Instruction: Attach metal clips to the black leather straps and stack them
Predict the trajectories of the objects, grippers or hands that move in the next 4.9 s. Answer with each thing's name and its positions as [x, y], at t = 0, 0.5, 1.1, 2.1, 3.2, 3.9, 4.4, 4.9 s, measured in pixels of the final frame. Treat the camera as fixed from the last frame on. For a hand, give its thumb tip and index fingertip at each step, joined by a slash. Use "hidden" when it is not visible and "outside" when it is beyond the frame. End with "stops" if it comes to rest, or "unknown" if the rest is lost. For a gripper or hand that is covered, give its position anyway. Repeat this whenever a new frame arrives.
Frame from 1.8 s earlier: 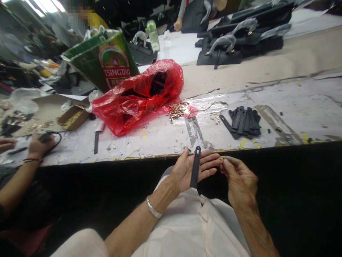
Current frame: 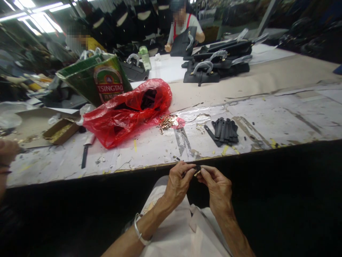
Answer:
black leather strap: [196, 170] [196, 170] [195, 171] [196, 169] [191, 169] [189, 186] [189, 187] [193, 177]
left hand: [195, 168]/[199, 168] [193, 169]/[199, 169] [192, 169]/[198, 171] [200, 169]/[200, 179] [193, 167]/[192, 174] [198, 176]/[197, 180] [199, 181]/[196, 181] [198, 176]/[194, 178]
right hand: [201, 168]/[199, 168] [199, 168]/[198, 168] [198, 169]/[197, 169] [200, 167]/[199, 169] [193, 168]/[193, 170] [200, 167]/[200, 172] stops

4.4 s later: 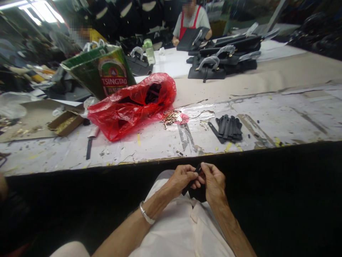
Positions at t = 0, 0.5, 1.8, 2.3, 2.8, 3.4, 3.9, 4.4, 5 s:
black leather strap: [192, 181] [197, 171] [182, 157] [89, 138] [86, 145] [82, 149] stops
pile of gold metal clips: [172, 118] [172, 118] [172, 118] [172, 118] [172, 118] [172, 118] [176, 116] [184, 124] [184, 128]
left hand: [202, 175]/[199, 175] [201, 170]/[197, 173] [184, 164]/[187, 156] [97, 141]/[95, 137] [88, 137]/[84, 140] [161, 121]/[162, 120] [171, 115]/[172, 111] [188, 128]/[189, 121] [177, 125]/[177, 118]
right hand: [202, 162]/[203, 168] [202, 162]/[201, 168] [184, 153]/[185, 157] unknown

